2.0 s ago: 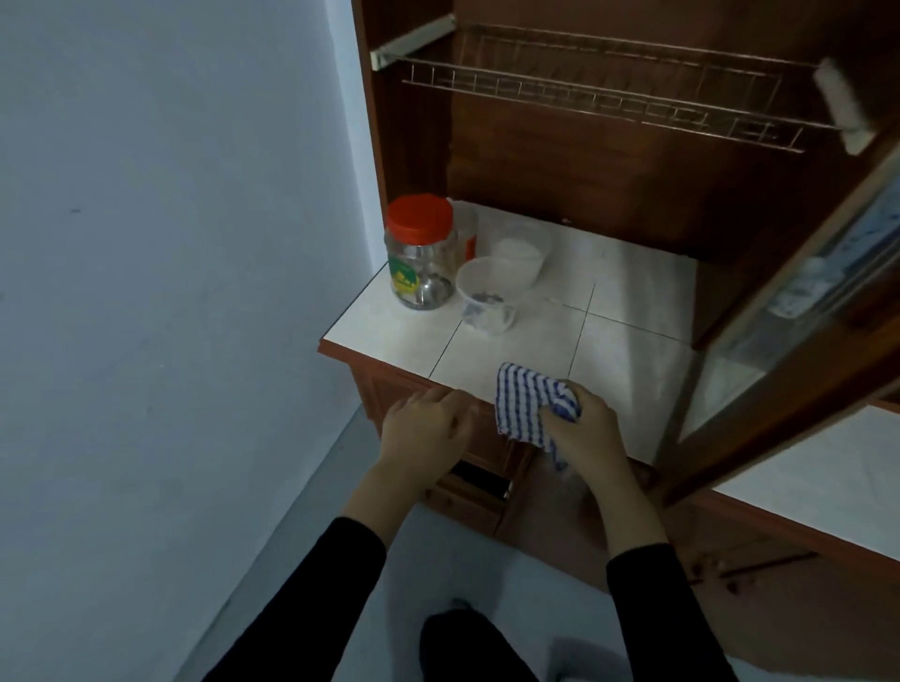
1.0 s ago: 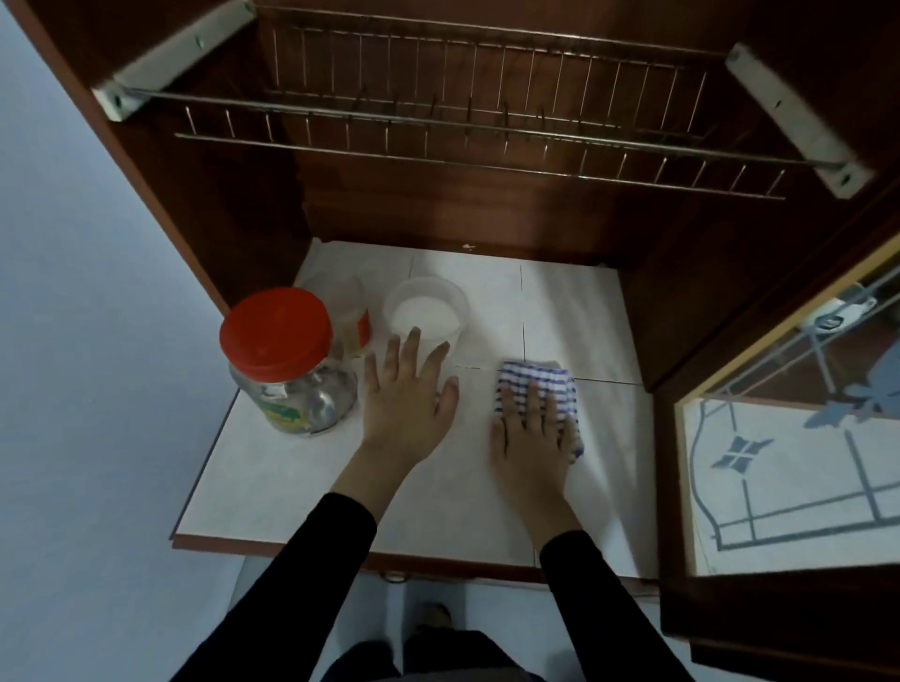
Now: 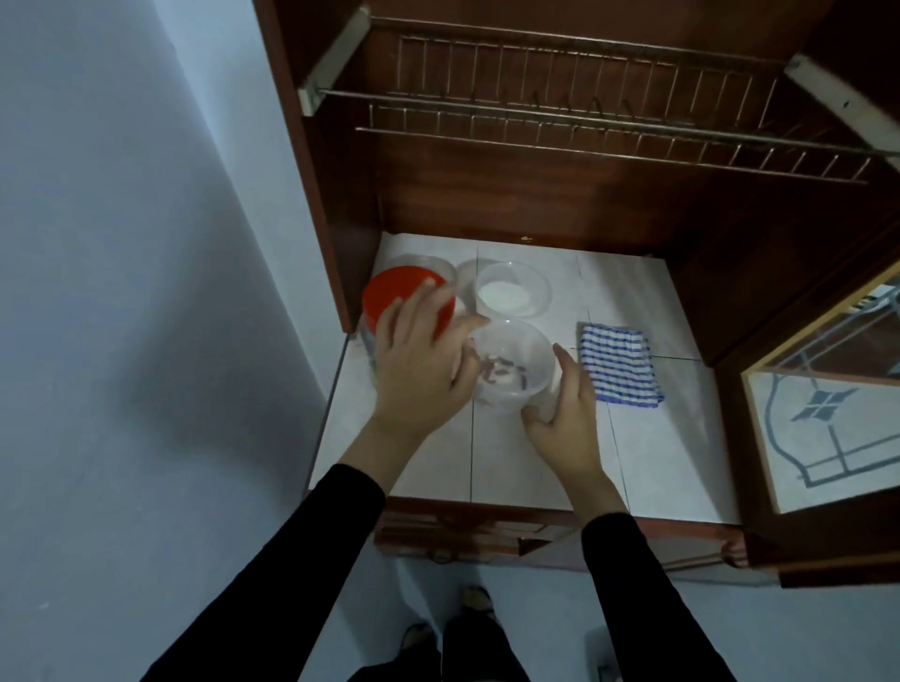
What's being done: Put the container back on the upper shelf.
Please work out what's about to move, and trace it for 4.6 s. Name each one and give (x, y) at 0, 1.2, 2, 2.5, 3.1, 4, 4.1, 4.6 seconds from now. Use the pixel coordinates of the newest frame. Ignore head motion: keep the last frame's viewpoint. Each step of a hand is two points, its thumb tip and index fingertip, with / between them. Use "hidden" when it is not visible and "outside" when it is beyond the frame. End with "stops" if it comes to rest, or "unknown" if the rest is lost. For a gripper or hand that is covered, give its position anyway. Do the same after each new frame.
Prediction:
large jar with red lid: (401, 312) (426, 361) (634, 662) outside outside outside outside outside
clear plastic tub with a few white pieces: (509, 363) (530, 407) outside outside outside outside outside outside
left hand: (465, 345)/(473, 322) (453, 415)/(383, 347) outside/(575, 637) outside outside unknown
right hand: (530, 406)/(555, 352) (505, 431)/(550, 394) outside outside outside outside outside outside

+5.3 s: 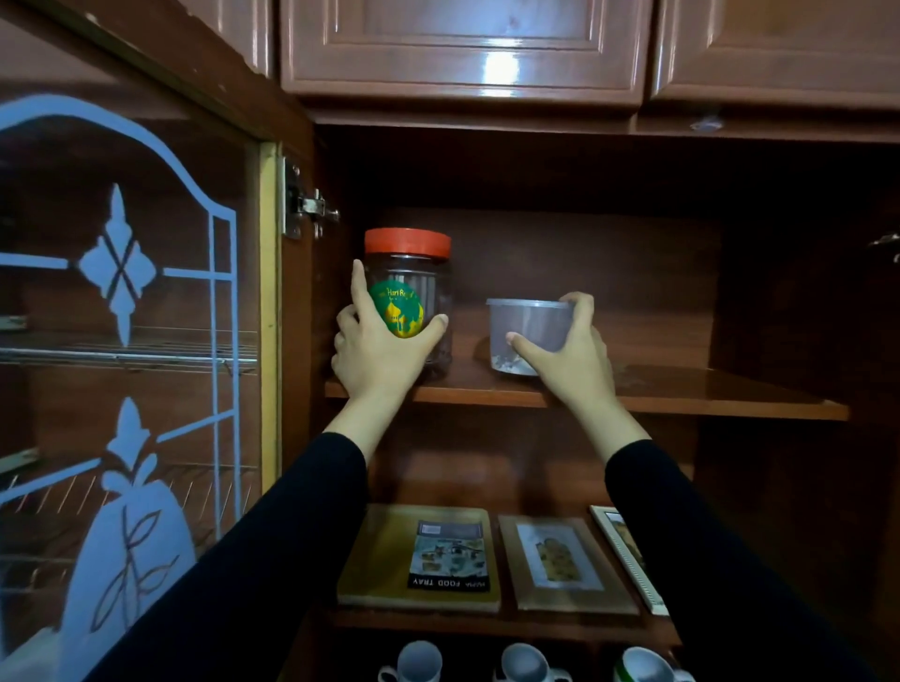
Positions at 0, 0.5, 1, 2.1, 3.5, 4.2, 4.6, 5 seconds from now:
large jar with red lid: (406, 302) (405, 301) (392, 326) stops
left hand: (443, 315)/(351, 263) (446, 333)/(360, 270) (436, 339)/(367, 291) outside unknown
right hand: (511, 335)/(559, 304) (508, 342)/(558, 312) (519, 334)/(569, 294) outside unknown

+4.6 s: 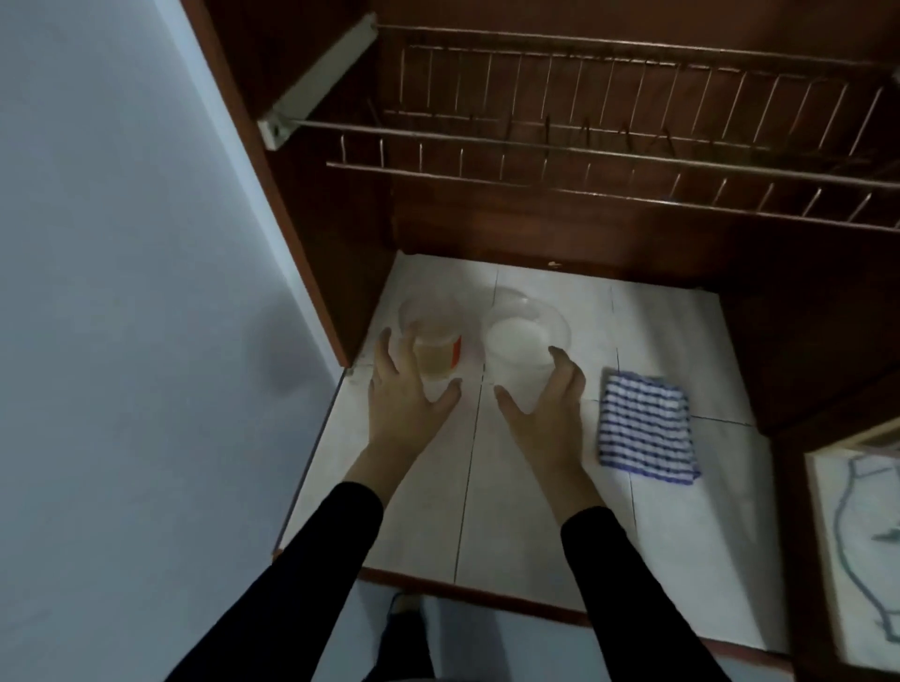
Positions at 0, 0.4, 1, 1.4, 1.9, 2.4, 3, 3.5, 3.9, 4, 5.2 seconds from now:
small clear jar with yellow powder and red label: (432, 335) (433, 326) (447, 342) (470, 409) (521, 586) outside outside outside hidden hidden hidden
clear plastic tub of white powder: (523, 340) (523, 341) (530, 359) (583, 418) (649, 603) outside outside hidden hidden hidden hidden
left hand: (460, 384)/(412, 327) (464, 358)/(419, 308) (471, 377)/(429, 326) (501, 450)/(452, 394) (558, 651)/(504, 572) outside outside unknown
right hand: (496, 390)/(552, 351) (483, 362)/(537, 345) (493, 376)/(545, 359) (544, 449)/(607, 419) (610, 660)/(681, 609) outside unknown

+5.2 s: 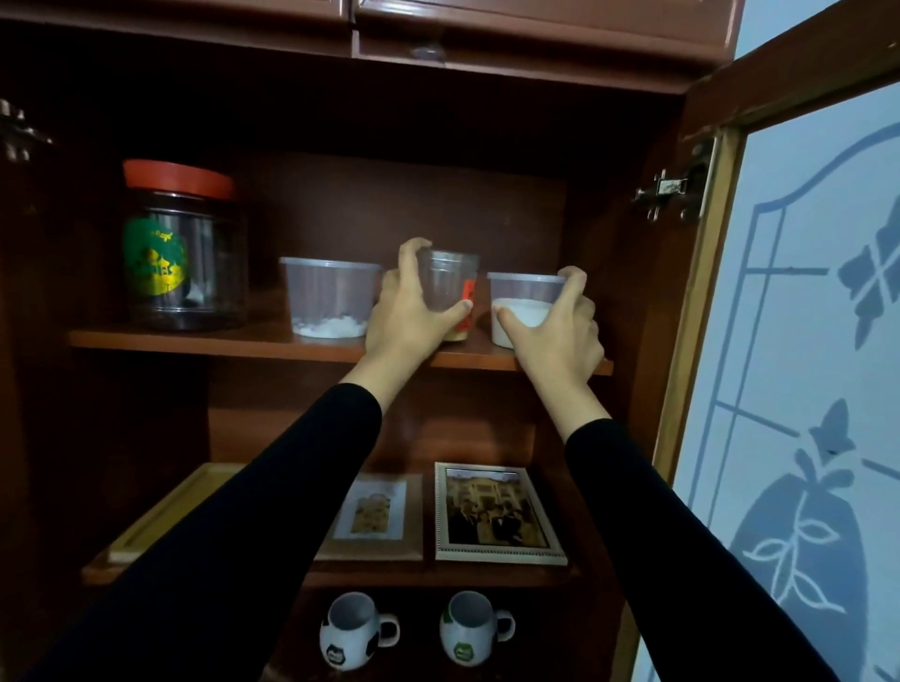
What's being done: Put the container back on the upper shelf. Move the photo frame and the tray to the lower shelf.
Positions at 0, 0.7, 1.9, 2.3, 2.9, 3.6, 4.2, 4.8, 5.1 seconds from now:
brown photo frame with cartoon picture: (373, 515) (373, 515) (373, 515) (373, 515) (373, 515) (373, 515) (360, 541) (315, 642) outside
cream photo frame with group photo: (495, 512) (495, 512) (495, 512) (495, 512) (495, 512) (495, 512) (496, 536) (497, 623) outside
left hand: (469, 301)/(427, 244) (463, 313)/(418, 247) (459, 314)/(410, 242) (442, 334)/(419, 280) (404, 481)/(408, 457) (410, 561)/(389, 518) (347, 606)/(374, 560) outside/(325, 677) outside
right hand: (502, 306)/(564, 277) (507, 303)/(573, 270) (514, 301)/(585, 263) (516, 329)/(573, 299) (479, 494)/(493, 466) (466, 553)/(472, 523) (484, 628)/(469, 563) outside/(464, 670) outside

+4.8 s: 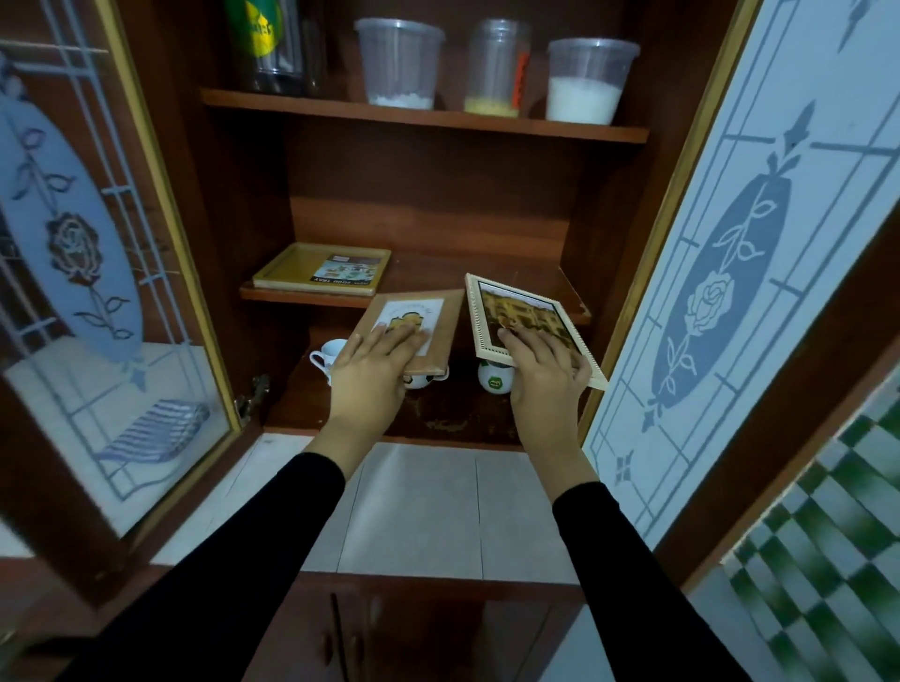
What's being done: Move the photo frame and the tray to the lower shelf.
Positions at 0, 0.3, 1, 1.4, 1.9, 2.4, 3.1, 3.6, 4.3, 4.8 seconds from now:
brown photo frame with cartoon picture: (405, 330) (363, 412) (225, 670) outside outside outside outside outside outside outside
cream photo frame with group photo: (527, 328) (507, 398) (445, 587) outside outside outside outside (42, 428) (85, 422) (82, 420)
left hand: (385, 382)/(417, 337) (343, 462)/(380, 408) outside/(258, 652) outside outside outside outside outside outside outside
right hand: (519, 372)/(507, 333) (507, 454)/(492, 412) (452, 653)/(428, 609) outside outside outside outside outside (12, 469)/(38, 434) (5, 462)/(37, 432)

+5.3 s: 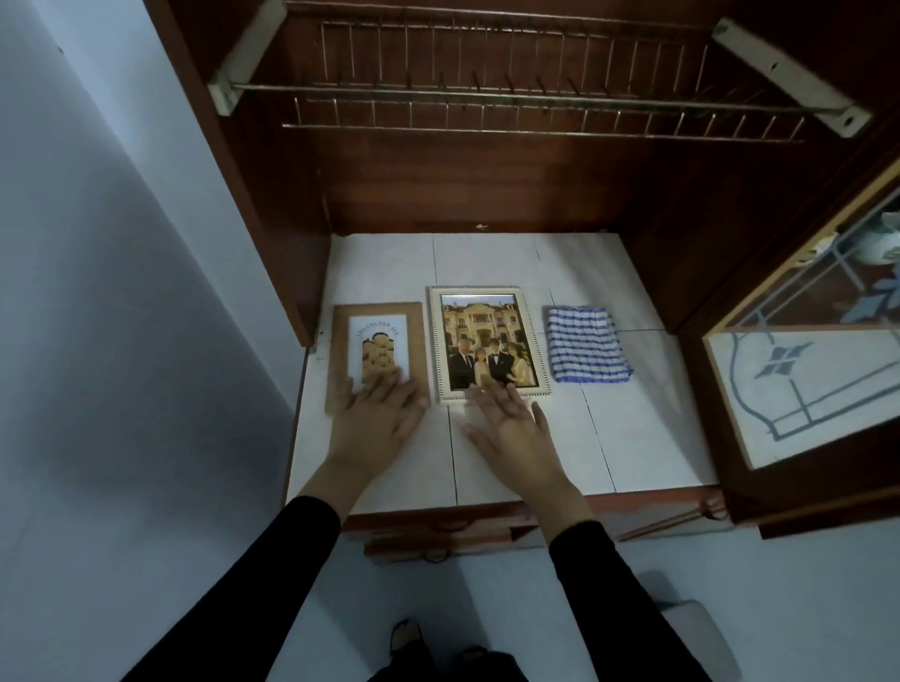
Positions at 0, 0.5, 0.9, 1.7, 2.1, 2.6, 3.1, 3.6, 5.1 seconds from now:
yellow food tray with label: (807, 112) (807, 112) (807, 112) (807, 112) (807, 112) (807, 112) (807, 112) (811, 119) outside
left hand: (417, 402)/(412, 381) (544, 517)/(536, 498) outside outside outside outside outside/(869, 131) (874, 137)/(829, 125) outside
right hand: (466, 419)/(474, 380) (588, 533)/(597, 495) outside outside outside outside outside outside/(884, 126) outside

